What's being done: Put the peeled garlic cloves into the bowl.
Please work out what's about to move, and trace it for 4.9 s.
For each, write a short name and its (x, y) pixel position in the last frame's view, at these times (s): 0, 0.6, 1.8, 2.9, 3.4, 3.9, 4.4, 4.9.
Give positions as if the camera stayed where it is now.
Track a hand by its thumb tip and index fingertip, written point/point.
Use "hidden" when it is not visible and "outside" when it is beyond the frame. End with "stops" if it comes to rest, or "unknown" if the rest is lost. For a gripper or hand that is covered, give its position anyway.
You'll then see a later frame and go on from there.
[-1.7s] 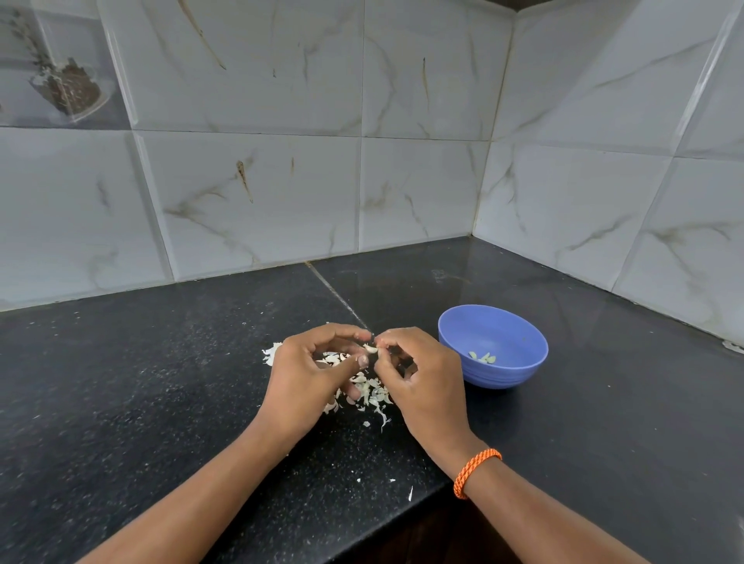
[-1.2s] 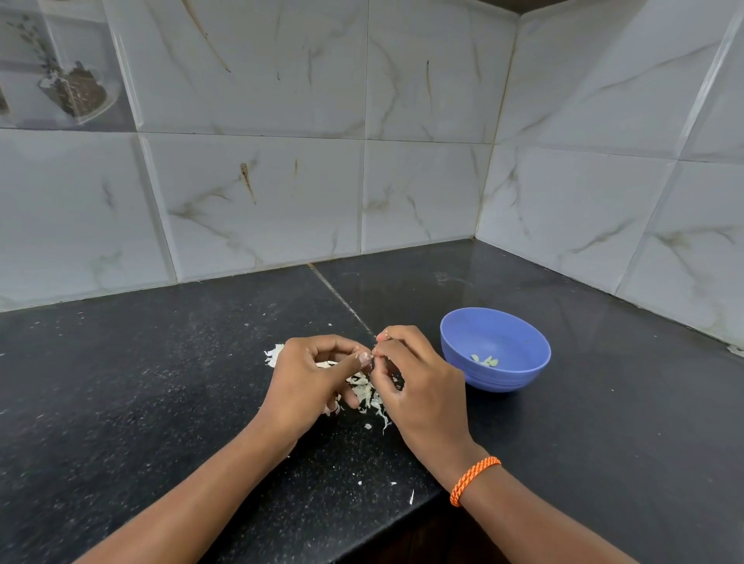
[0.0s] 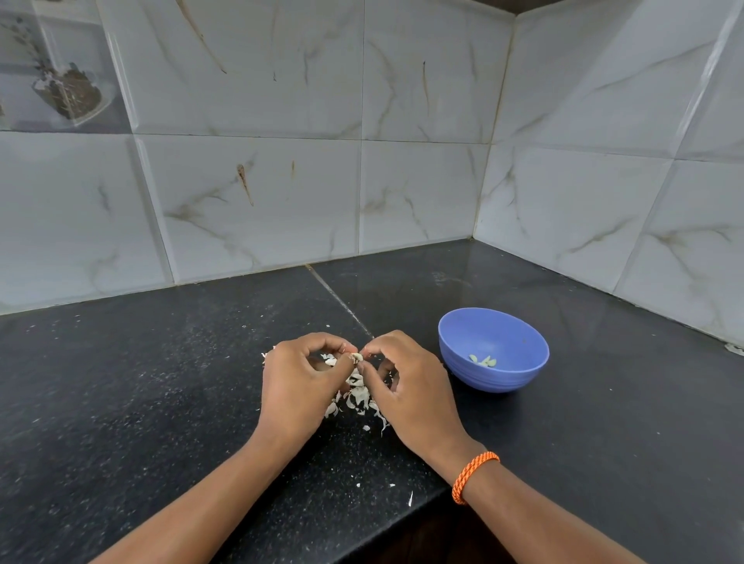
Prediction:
small garlic clove: (356, 357) (359, 357) (372, 350) (361, 353) (360, 358) (365, 354) stops
left hand: (352, 353)/(355, 354) (355, 352)/(358, 355) (355, 348)/(354, 359) (355, 353)/(357, 358) (357, 358)/(355, 364) (358, 354)/(357, 363) (367, 352)/(369, 361) (364, 355)/(365, 364)
right hand: (361, 363)/(361, 358) (368, 358)/(365, 345) (380, 350)/(374, 343) (378, 350)/(371, 333) (363, 359)/(367, 342) (369, 355)/(376, 323) (375, 355)/(382, 324) (375, 352)/(382, 323)

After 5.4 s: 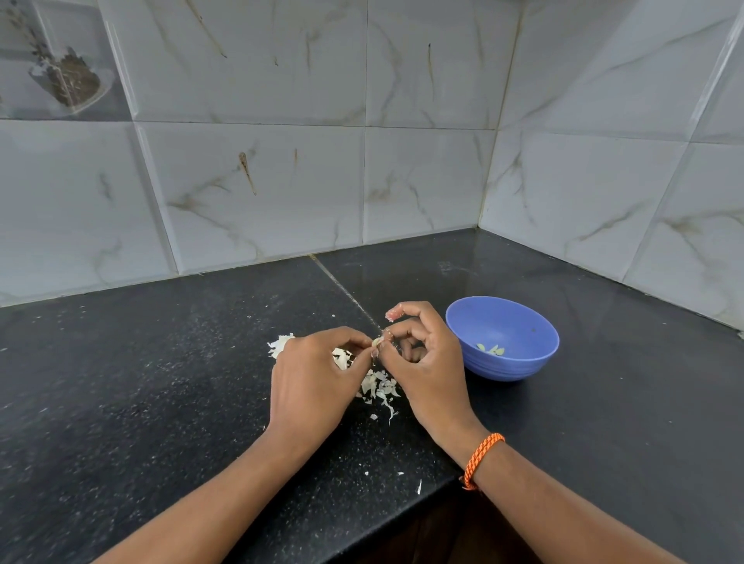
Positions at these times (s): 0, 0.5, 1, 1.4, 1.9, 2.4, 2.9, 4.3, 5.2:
left hand: (372, 346)/(374, 346) (369, 342)/(366, 344) (371, 345)/(367, 353) (371, 350)/(368, 356) (367, 350)/(366, 358) (365, 343)/(365, 351) (365, 345)/(365, 350) (356, 337)/(368, 339) (360, 336)/(367, 338)
right hand: (380, 342)/(390, 319) (388, 341)/(390, 308) (380, 341)/(393, 302) (382, 346)/(391, 306) (377, 346)/(370, 308) (372, 344)/(381, 301) (377, 346)/(382, 305) (386, 337)/(389, 316) (393, 336)/(394, 305)

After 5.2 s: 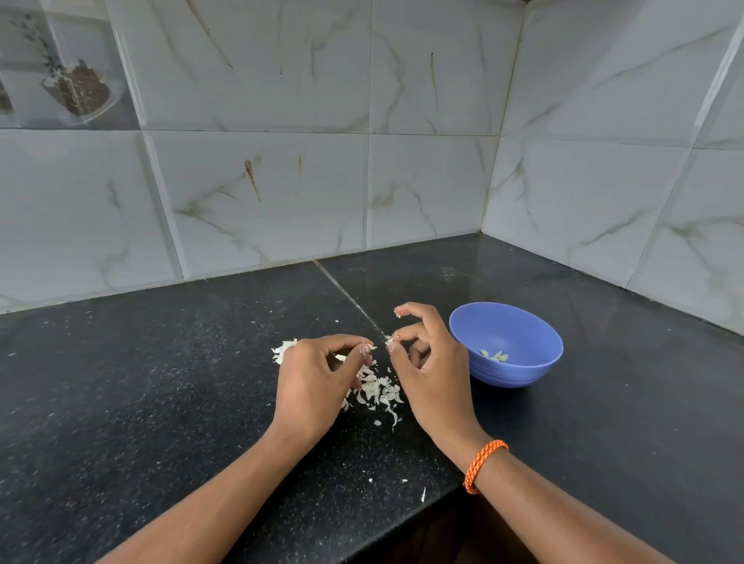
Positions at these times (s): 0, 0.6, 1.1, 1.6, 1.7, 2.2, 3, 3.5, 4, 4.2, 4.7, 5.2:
left hand: (363, 343)/(371, 345) (364, 346)/(372, 348) (359, 343)/(366, 343) (359, 343)/(367, 342) (359, 343)/(367, 342) (356, 344)/(365, 343) (355, 344)/(366, 347) (361, 349)/(360, 340) (369, 357)/(365, 355) stops
right hand: (396, 342)/(397, 311) (388, 351)/(390, 310) (386, 342)/(396, 315) (390, 344)/(402, 314) (390, 341)/(404, 314) (396, 335)/(395, 324) (373, 353)/(378, 345) (379, 351)/(379, 341) (379, 351)/(376, 350) (376, 350)/(381, 352) (378, 355)/(385, 359) (375, 357)/(381, 361)

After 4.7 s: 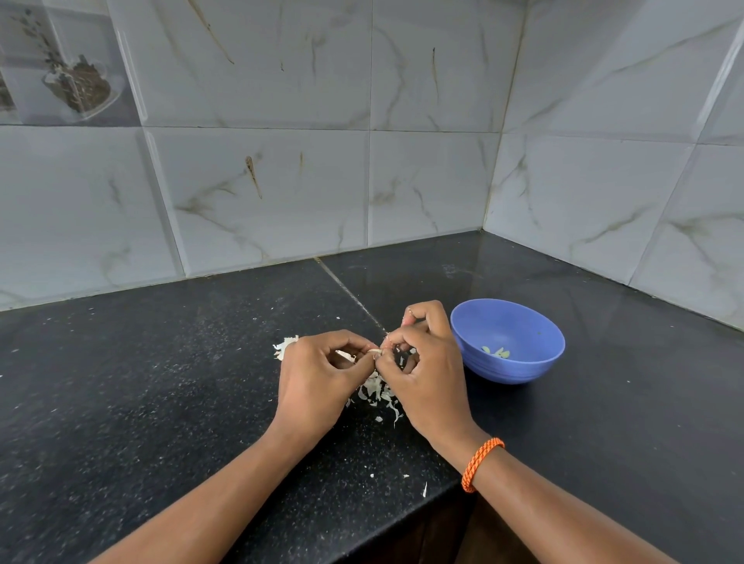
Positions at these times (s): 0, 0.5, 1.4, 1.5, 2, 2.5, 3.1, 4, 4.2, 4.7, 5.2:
small garlic clove: (374, 351) (373, 351) (373, 356) (373, 356) (370, 355) (374, 363) (366, 338) stops
left hand: (373, 352)/(378, 353) (373, 352)/(375, 353) (373, 362)/(376, 361) (374, 362)/(377, 361) (368, 356)/(379, 356) (369, 360)/(380, 366) (362, 341)/(370, 339) (365, 343)/(370, 341) (370, 346)/(374, 343) (373, 345)/(375, 338) (369, 343)/(371, 343)
right hand: (380, 351)/(386, 355) (377, 353)/(383, 357) (379, 357)/(387, 367) (379, 359)/(388, 369) (377, 350)/(383, 358) (383, 360)/(391, 366) (398, 335)/(388, 346) (377, 344)/(377, 342) (378, 343)/(378, 345) (375, 346)/(377, 344) (377, 339)/(370, 331)

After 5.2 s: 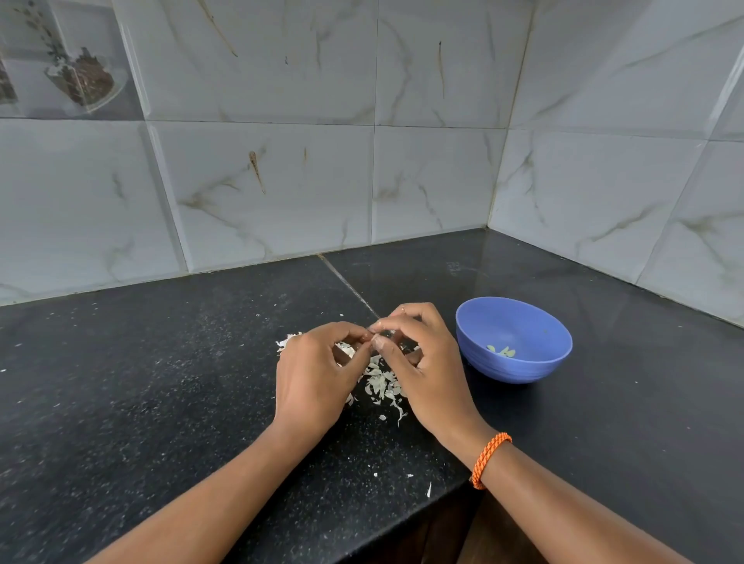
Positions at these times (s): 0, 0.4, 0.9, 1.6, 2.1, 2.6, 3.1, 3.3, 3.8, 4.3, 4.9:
small garlic clove: (374, 337) (378, 337) (376, 337) (380, 347) (377, 346) (380, 339) (381, 338) (373, 335) (363, 334) (371, 338) (456, 298)
left hand: (373, 341)/(375, 341) (374, 335)/(377, 341) (372, 336)/(376, 341) (373, 348)/(381, 340) (376, 347)/(372, 337) (376, 343)/(381, 339) (374, 340)/(379, 340) (369, 336)/(374, 339) (360, 335)/(365, 337) (370, 338)/(373, 340) (356, 325)/(370, 337)
right hand: (382, 337)/(374, 328) (389, 331)/(381, 330) (385, 340)/(385, 304) (382, 348)/(380, 317) (383, 343)/(400, 324) (386, 338)/(402, 325) (390, 335)/(411, 317) (411, 334)/(404, 310) (389, 338)/(400, 304) (384, 347)/(385, 294) (463, 296)/(456, 250)

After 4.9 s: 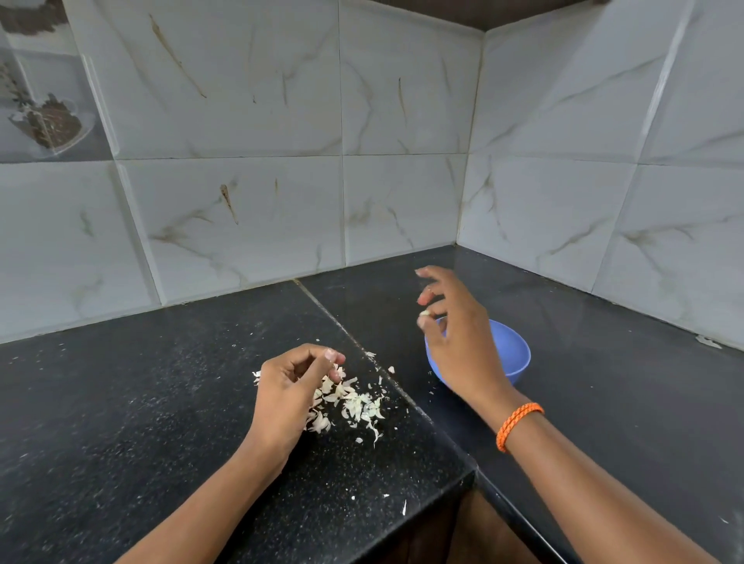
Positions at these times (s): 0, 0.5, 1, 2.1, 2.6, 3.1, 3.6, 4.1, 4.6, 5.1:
small garlic clove: (422, 320) (455, 326) hidden hidden hidden hidden hidden hidden hidden hidden
small garlic clove: hidden hidden hidden hidden hidden hidden (334, 380) (347, 377) (348, 371) (338, 371)
left hand: (329, 351)/(343, 362) (329, 352)/(340, 359) (316, 366)/(320, 366) (311, 387)/(313, 382) (314, 385)/(312, 382) (322, 386)/(322, 381) (332, 380)/(331, 373) (347, 376)/(344, 376) (347, 376)/(340, 371) (340, 376)/(332, 367)
right hand: (428, 318)/(419, 276) (469, 305)/(453, 276) (359, 369)/(377, 377) (330, 360)/(326, 366) (337, 360)/(329, 355) (354, 372)/(343, 373) (360, 378)/(351, 374) (349, 375)/(349, 368) (360, 362)/(351, 361) (349, 372)/(341, 356)

